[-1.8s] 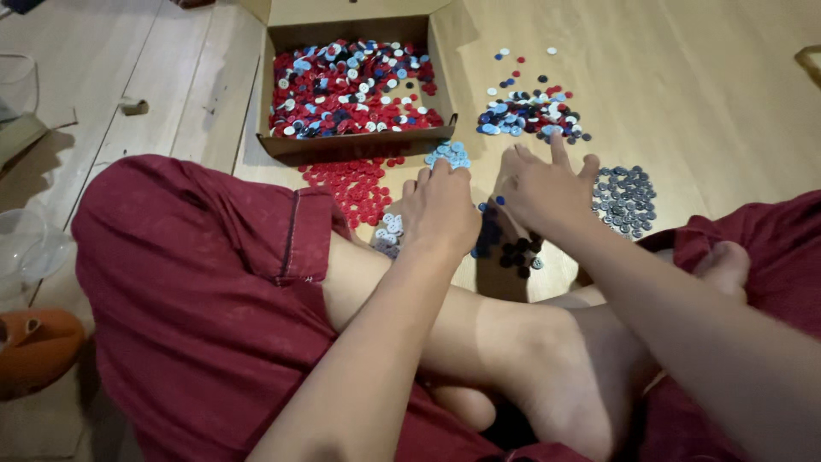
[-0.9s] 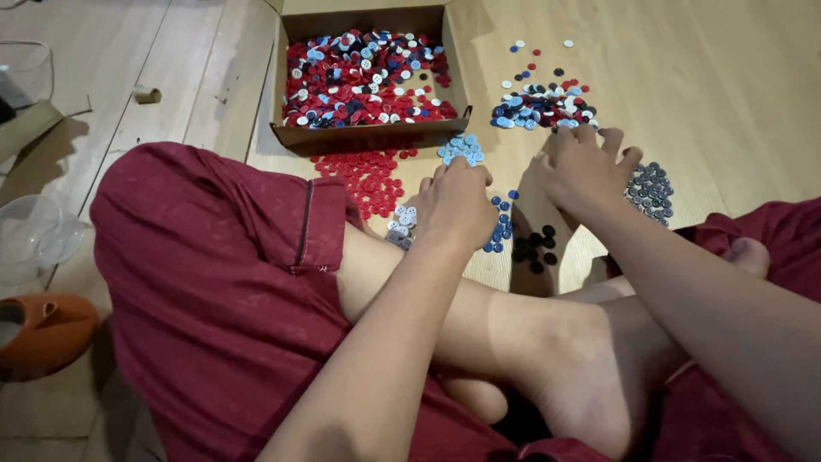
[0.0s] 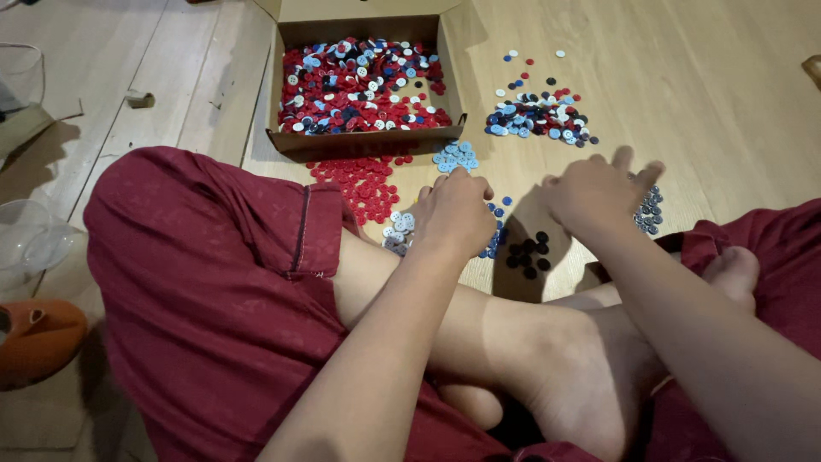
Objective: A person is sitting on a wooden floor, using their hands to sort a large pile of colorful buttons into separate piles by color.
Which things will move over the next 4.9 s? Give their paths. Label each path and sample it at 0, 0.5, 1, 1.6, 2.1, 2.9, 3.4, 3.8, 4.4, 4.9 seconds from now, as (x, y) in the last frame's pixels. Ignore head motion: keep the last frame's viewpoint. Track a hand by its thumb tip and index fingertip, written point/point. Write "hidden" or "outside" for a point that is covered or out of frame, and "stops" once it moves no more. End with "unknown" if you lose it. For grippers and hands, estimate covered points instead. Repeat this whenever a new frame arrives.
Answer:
light blue button: hidden hidden hidden hidden (565, 141) (563, 140) (529, 154) (485, 165) hidden hidden
left hand: (476, 209)/(487, 200) (475, 208)/(490, 196) (476, 203)/(488, 198) (477, 205)/(488, 200) (476, 205)/(489, 201) (477, 204)/(489, 199) (478, 203)/(489, 196) (481, 207)/(489, 179) (495, 199)/(485, 172) (495, 203)/(485, 175)
right hand: (553, 178)/(578, 188) (571, 159)/(590, 134) (589, 184)/(609, 159) (565, 176)/(576, 155) (574, 183)/(590, 201) (543, 166)/(550, 158) (538, 179)/(532, 170) (503, 188)/(487, 180) (624, 165)/(652, 169) (503, 182)/(500, 158)

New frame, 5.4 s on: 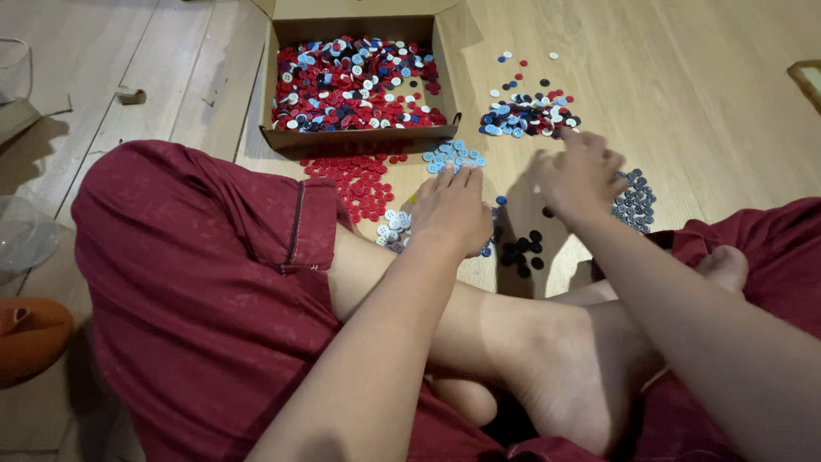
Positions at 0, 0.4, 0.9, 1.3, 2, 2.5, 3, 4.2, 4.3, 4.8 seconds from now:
light blue button: hidden hidden hidden (514, 150) (471, 150) hidden hidden hidden hidden hidden
left hand: (483, 204)/(477, 170) (481, 205)/(481, 175) (482, 202)/(476, 170) (486, 203)/(478, 174) (477, 204)/(473, 168) (467, 203)/(454, 193) (469, 203)/(456, 185) (485, 208)/(473, 202) (478, 209)/(465, 197) (478, 215)/(466, 194)
right hand: (548, 157)/(563, 132) (523, 167)/(528, 138) (512, 168)/(514, 146) (524, 165)/(528, 170) (484, 184)/(473, 160) (492, 170)/(495, 140) (482, 173)/(481, 140) (516, 190)/(513, 161) (503, 183)/(506, 157) (470, 157)/(478, 133)

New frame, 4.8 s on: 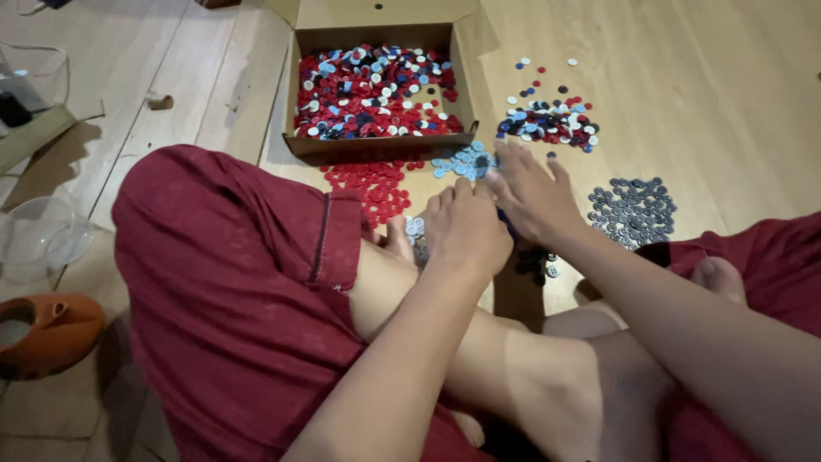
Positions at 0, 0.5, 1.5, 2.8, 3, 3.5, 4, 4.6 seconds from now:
left hand: (494, 224)/(482, 203) (492, 224)/(479, 205) (492, 219)/(481, 209) (486, 214)/(474, 205) (488, 214)/(470, 200) (487, 207)/(479, 190) (471, 204)/(463, 195) (481, 208)/(469, 201)
right hand: (487, 166)/(495, 143) (476, 172)/(493, 147) (496, 168)/(491, 170) (568, 192)/(593, 182) (576, 182)/(602, 170) (565, 178)/(584, 176) (568, 208)/(540, 210) (559, 176)/(575, 144)

